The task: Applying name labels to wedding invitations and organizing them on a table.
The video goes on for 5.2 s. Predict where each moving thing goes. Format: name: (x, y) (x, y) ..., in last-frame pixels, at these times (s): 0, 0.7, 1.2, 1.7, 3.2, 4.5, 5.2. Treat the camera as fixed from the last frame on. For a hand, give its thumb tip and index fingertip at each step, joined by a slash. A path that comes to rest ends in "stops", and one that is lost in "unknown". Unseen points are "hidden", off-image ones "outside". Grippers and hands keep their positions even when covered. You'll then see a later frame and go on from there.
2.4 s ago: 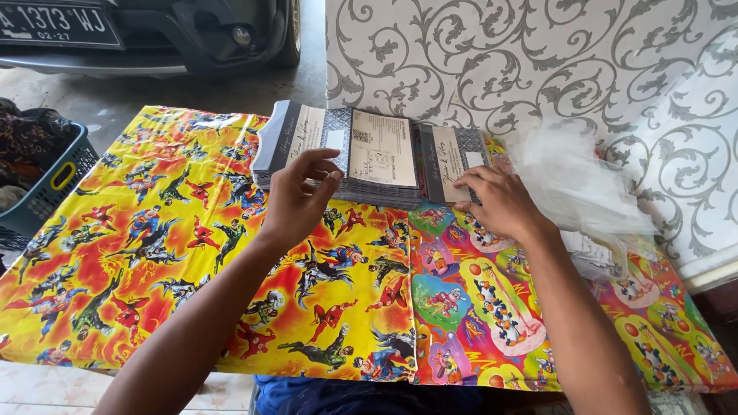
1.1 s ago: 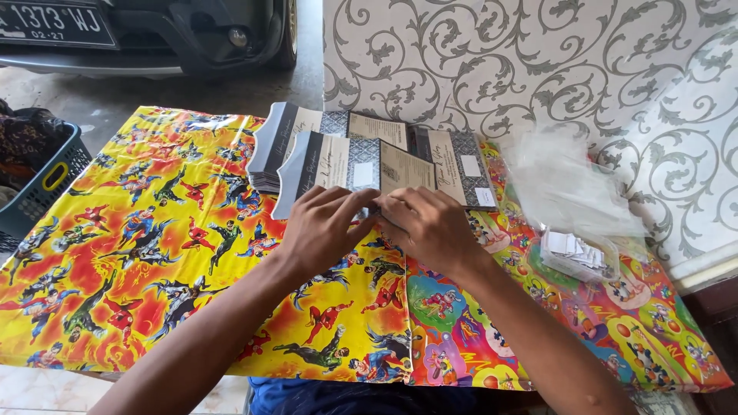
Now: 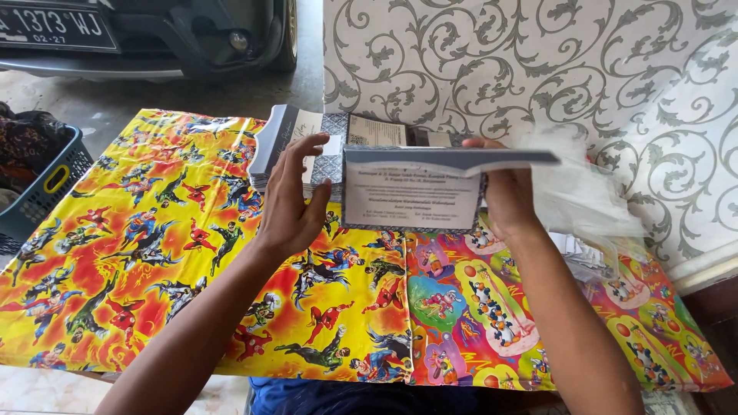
grey and cream wedding invitation: (413, 184) (389, 183) (385, 229) (385, 227) (389, 229) (389, 254) (390, 243)
left hand: (321, 185)/(323, 139) (330, 186)/(333, 174) (324, 217)/(325, 214) (315, 243)/(322, 218) (332, 236)/(328, 235) (342, 257)/(344, 234) (343, 247)/(342, 226)
right hand: (481, 149)/(462, 146) (449, 181)/(458, 158) (446, 226)/(443, 216) (460, 242)/(439, 201) (440, 237)/(464, 260) (415, 241)/(425, 220) (452, 275)/(454, 258)

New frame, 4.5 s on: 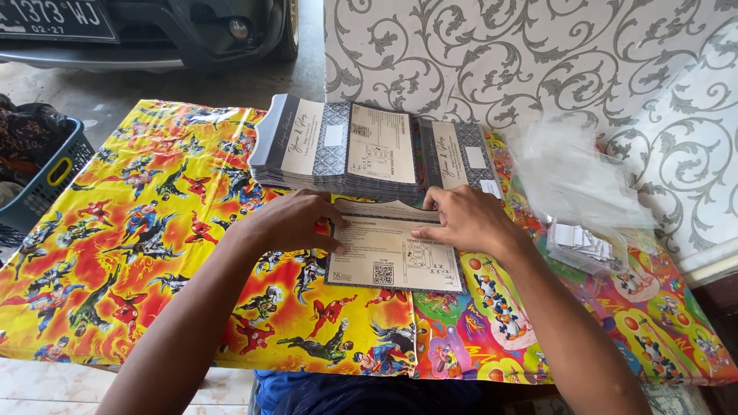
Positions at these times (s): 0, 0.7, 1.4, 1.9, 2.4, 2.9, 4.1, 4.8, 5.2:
right hand: (418, 233)/(429, 211) (457, 268)/(458, 251) (465, 276)/(468, 264) (453, 279)/(458, 271) (417, 276)/(423, 271) (349, 271)/(380, 269) (350, 269)/(385, 268) (455, 278)/(465, 269) (467, 280)/(472, 270)

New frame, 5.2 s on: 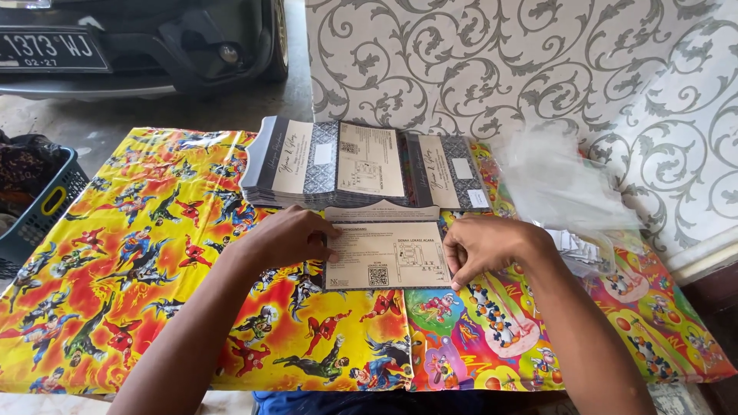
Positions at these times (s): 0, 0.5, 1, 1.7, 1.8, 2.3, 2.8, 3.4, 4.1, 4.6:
right hand: (458, 289)/(462, 279) (452, 291)/(455, 283) (416, 289)/(422, 283) (320, 284)/(364, 283) (319, 285)/(366, 283) (318, 287)/(366, 284) (321, 288)/(367, 284) (377, 292)/(407, 277) (457, 289)/(458, 266) (460, 288)/(459, 263)

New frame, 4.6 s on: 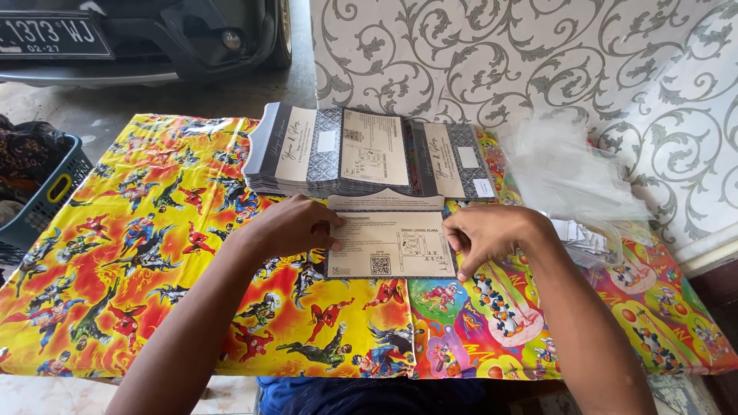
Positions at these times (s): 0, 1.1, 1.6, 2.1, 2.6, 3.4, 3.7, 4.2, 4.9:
grey and cream wedding invitation: (389, 237) (389, 238) (388, 238) (388, 239) (389, 239) (389, 239) (391, 239) (390, 240) (391, 262)
right hand: (465, 277)/(464, 252) (411, 275)/(425, 259) (337, 276)/(372, 268) (322, 275)/(363, 269) (333, 278)/(368, 271) (429, 277)/(433, 258) (469, 273)/(465, 248) (438, 209)/(439, 193) (420, 231)/(431, 237)

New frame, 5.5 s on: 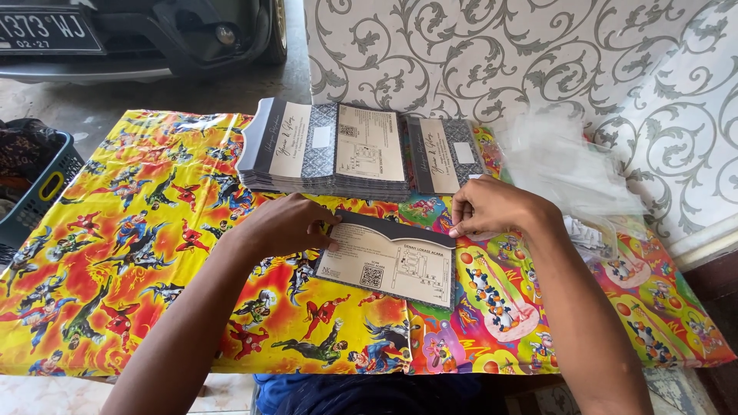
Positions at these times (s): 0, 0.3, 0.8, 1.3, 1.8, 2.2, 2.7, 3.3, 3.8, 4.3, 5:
right hand: (457, 232)/(461, 230) (446, 232)/(451, 230) (382, 219)/(404, 181) (325, 208)/(357, 155) (332, 213)/(368, 160) (391, 227)/(431, 218) (445, 240)/(486, 229) (443, 234)/(478, 227) (426, 233)/(461, 226) (368, 219)/(404, 217) (340, 208)/(366, 215)

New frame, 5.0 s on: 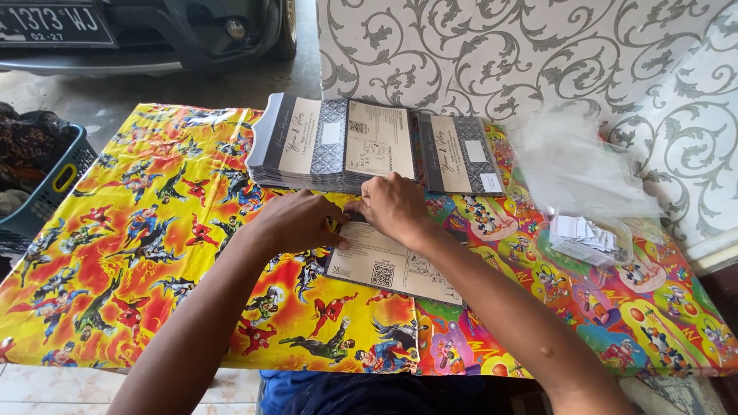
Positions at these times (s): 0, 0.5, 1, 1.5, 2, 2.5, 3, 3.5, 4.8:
grey and cream wedding invitation: (397, 254) (399, 257) (398, 257) (397, 258) (397, 257) (397, 257) (398, 261) (398, 261) (411, 202)
left hand: (353, 246)/(350, 223) (351, 247)/(346, 224) (350, 248)/(346, 224) (352, 245)/(350, 222) (352, 247)/(351, 223) (351, 246)/(352, 223) (353, 249)/(351, 223) (355, 249)/(351, 222) (353, 185)/(365, 179)
right hand: (351, 205)/(376, 213) (415, 222)/(446, 224) (461, 232)/(494, 231) (452, 232)/(485, 235) (402, 223)/(430, 222) (356, 205)/(372, 215) (371, 221)/(402, 220) (452, 243)/(483, 224) (450, 182)/(444, 174)

